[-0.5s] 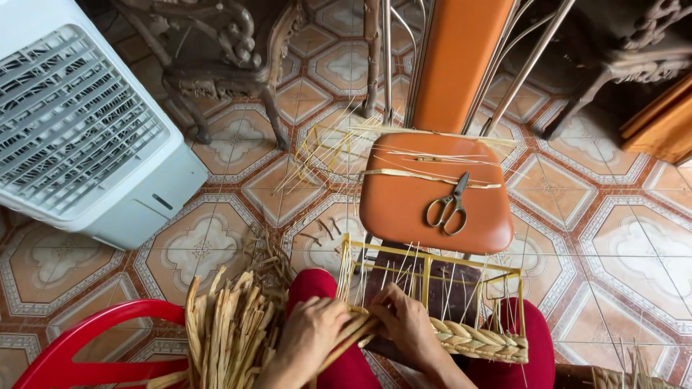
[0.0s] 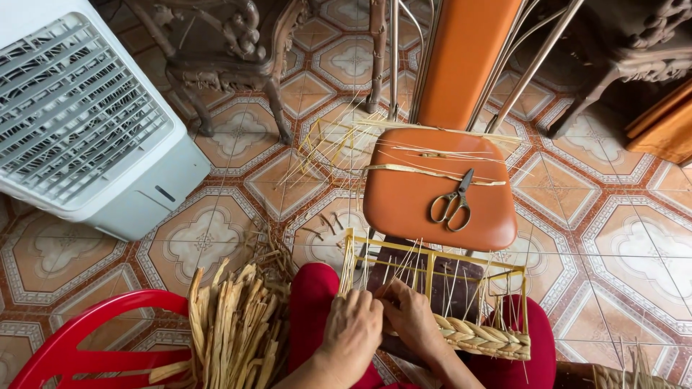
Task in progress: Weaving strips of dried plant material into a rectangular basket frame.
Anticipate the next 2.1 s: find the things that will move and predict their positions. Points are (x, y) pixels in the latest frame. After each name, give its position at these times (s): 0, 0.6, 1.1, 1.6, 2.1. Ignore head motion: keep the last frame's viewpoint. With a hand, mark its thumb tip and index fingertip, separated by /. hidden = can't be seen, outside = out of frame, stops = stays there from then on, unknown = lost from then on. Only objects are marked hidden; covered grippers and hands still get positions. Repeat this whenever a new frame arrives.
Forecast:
yellow rectangular basket frame with braided side: (436, 297) (439, 293) (441, 287) (437, 280) (434, 284)
long dried plant strip: (338, 354) (326, 377) (353, 379) (339, 386) (343, 380)
short dried plant strip: hidden hidden (378, 273) (303, 306) (327, 299)
left hand: (370, 318)/(368, 311) (359, 307)/(361, 300) (364, 299)/(376, 291) (361, 298)/(351, 288) (275, 283)/(277, 277)
right hand: (381, 300)/(382, 299) (373, 315)/(373, 301) (384, 298)/(381, 291) (371, 297)/(363, 288) (403, 298)/(400, 282)

